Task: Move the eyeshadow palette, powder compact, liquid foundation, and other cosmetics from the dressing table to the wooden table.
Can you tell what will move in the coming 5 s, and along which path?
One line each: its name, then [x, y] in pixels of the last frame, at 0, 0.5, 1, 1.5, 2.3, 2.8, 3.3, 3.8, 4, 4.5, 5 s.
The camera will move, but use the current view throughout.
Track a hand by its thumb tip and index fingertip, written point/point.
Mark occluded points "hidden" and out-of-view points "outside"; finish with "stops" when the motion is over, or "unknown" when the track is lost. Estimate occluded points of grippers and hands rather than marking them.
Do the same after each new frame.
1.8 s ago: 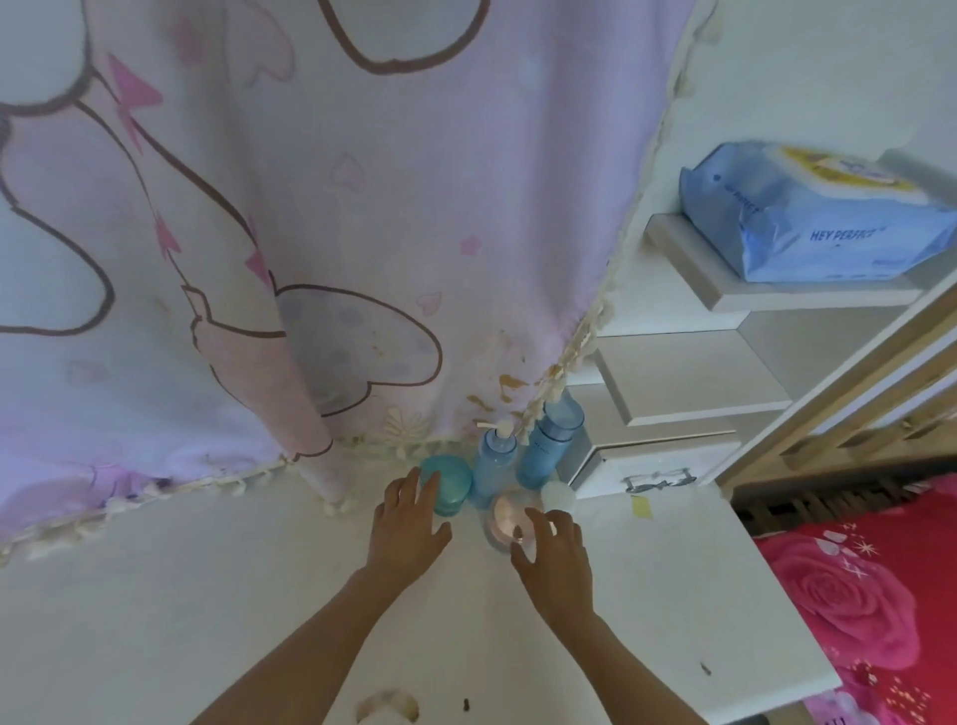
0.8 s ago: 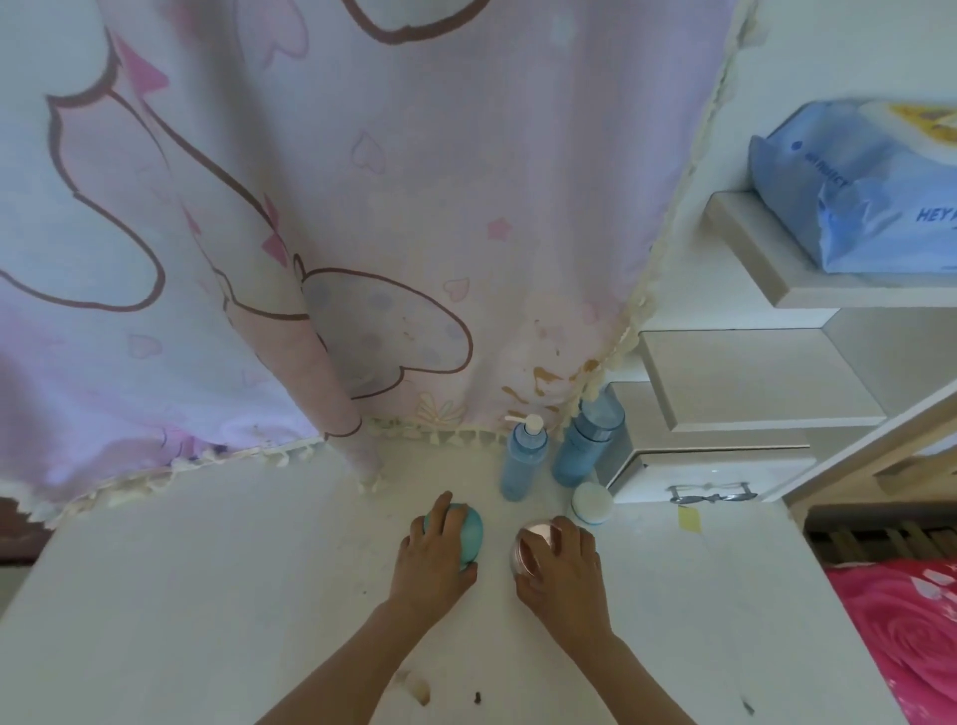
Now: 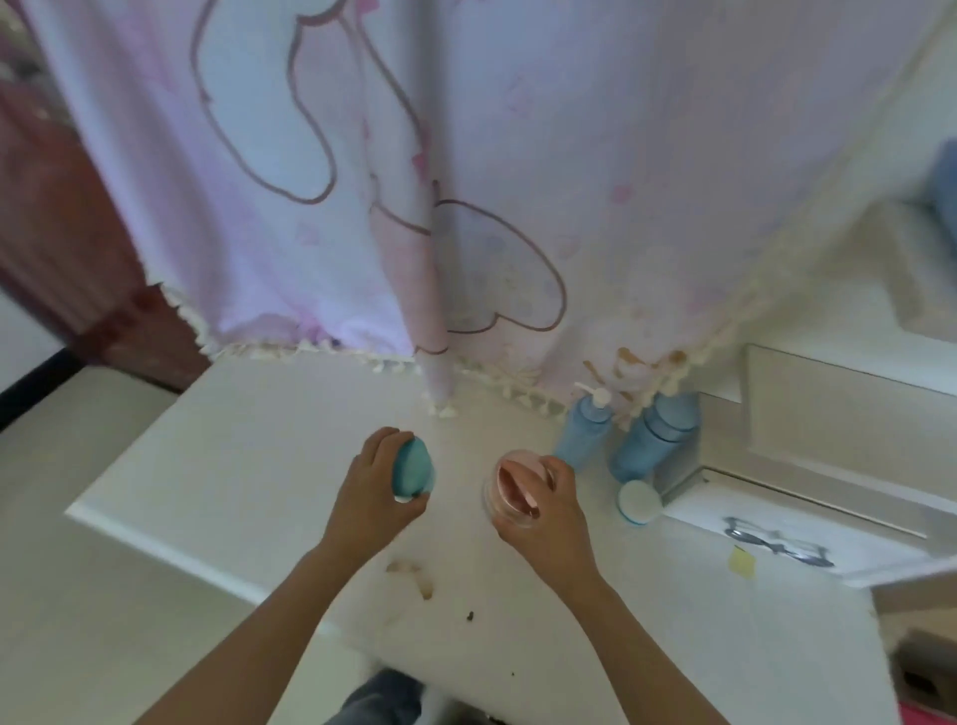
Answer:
teal cosmetic jar: [410, 469] [94, 585] outside outside hidden outside outside outside outside outside outside
round pink powder jar: [517, 487] [247, 541] outside outside hidden outside outside outside outside outside outside
left hand: [425, 499]/[408, 439] [134, 597]/[75, 544] outside unknown
right hand: [487, 513]/[503, 461] [248, 571]/[239, 506] outside outside unknown

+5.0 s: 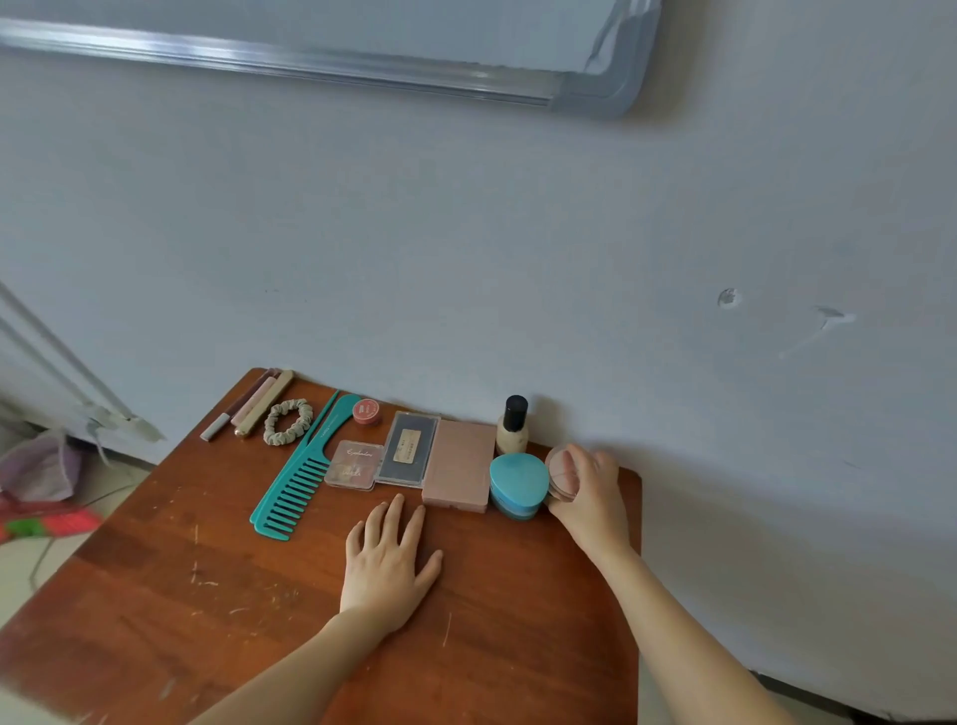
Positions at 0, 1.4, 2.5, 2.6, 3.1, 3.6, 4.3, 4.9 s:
left hand: [442, 548]/[421, 491] [431, 678]/[488, 588] unknown
right hand: [544, 496]/[563, 447] outside unknown

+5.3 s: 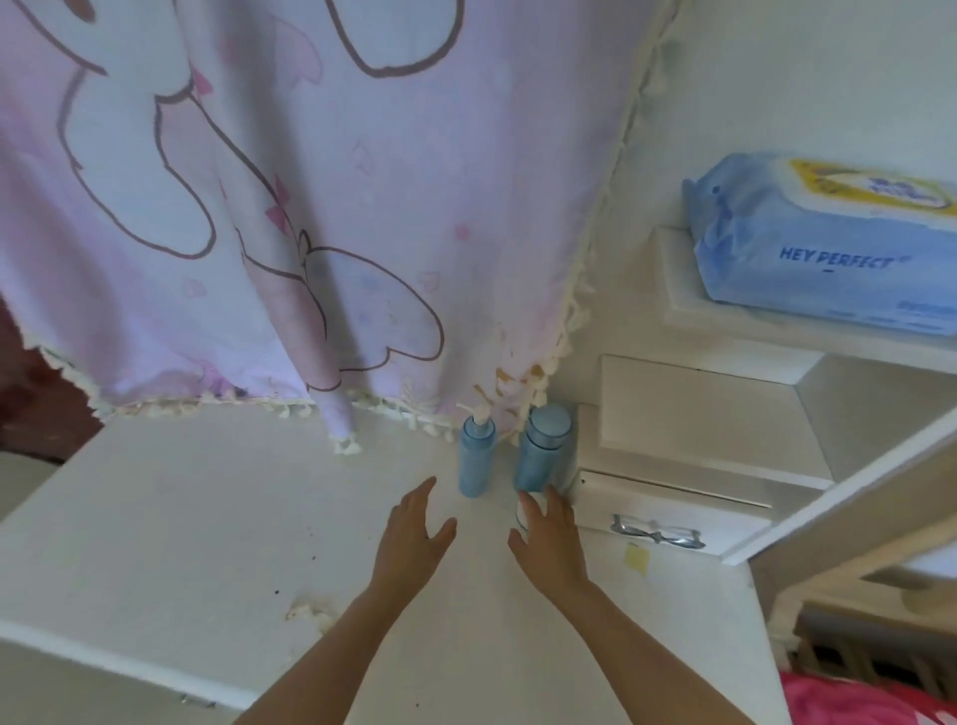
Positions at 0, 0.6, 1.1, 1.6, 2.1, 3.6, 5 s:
blue pump bottle: [477, 453] [476, 451] [375, 472] outside hidden hidden hidden
small white-lidded cream jar: [528, 513] [529, 548] [475, 511] [84, 674] outside hidden outside
left hand: [452, 516]/[429, 473] [500, 467]/[470, 435] [398, 483]/[368, 458] outside unknown
right hand: [513, 520]/[520, 479] [522, 565]/[508, 522] [458, 541]/[449, 493] [99, 713]/[24, 669] outside unknown

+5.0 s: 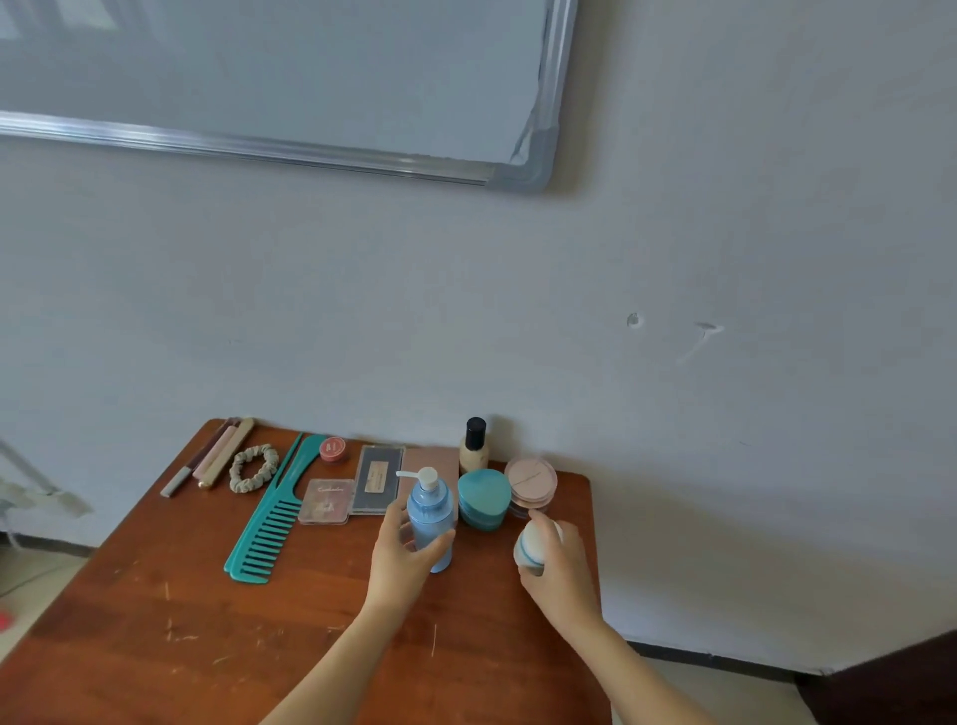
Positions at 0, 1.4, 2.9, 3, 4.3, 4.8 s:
left hand: [452, 536]/[420, 495] outside unknown
right hand: [522, 564]/[529, 508] outside unknown

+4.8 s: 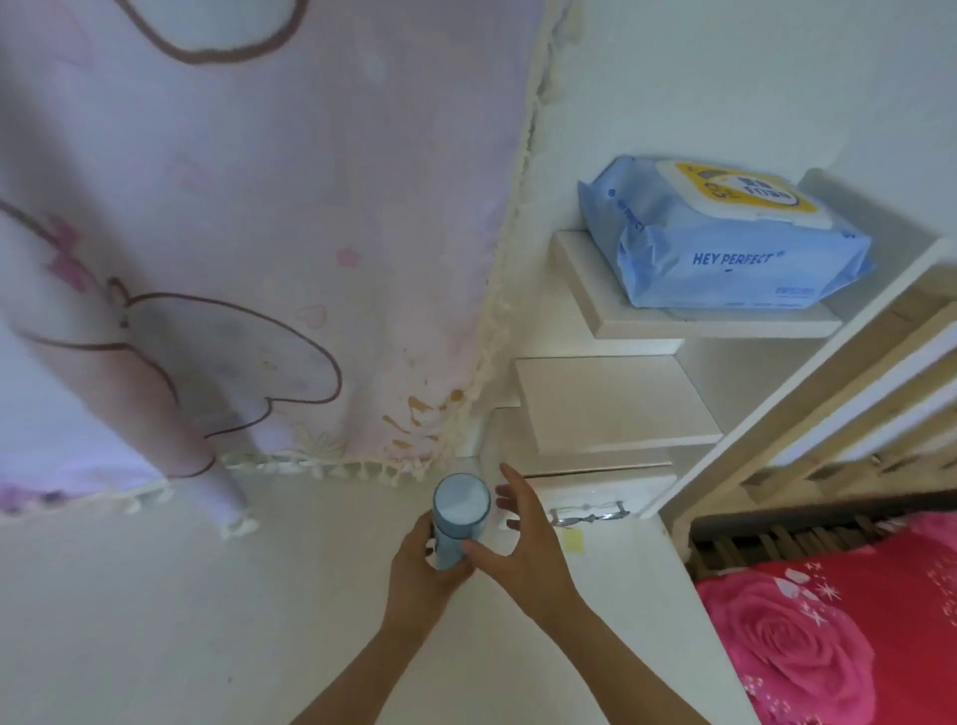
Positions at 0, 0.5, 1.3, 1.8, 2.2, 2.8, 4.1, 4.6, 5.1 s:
blue capped bottle: [458, 519] outside hidden hidden hidden hidden hidden hidden hidden
left hand: [485, 557]/[453, 511] outside unknown
right hand: [457, 541]/[498, 465] outside unknown

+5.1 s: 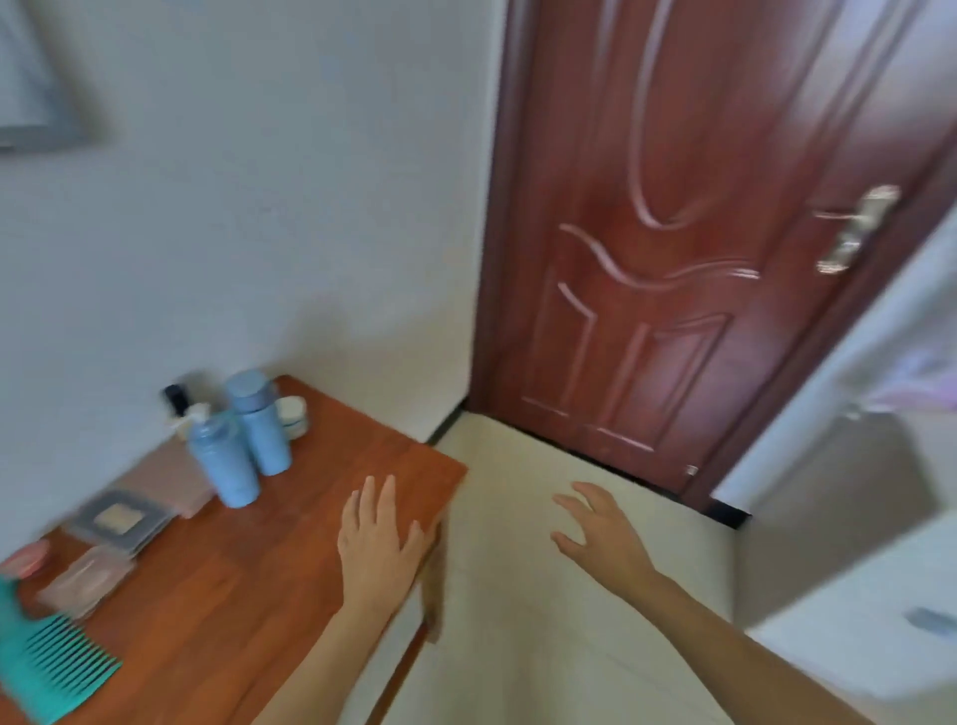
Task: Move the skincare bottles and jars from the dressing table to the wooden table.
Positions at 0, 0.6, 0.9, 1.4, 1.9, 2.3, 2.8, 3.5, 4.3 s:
left hand: [411, 512]/[385, 473] outside outside outside outside outside outside outside outside
right hand: [549, 530]/[553, 489] outside outside outside outside outside outside outside outside

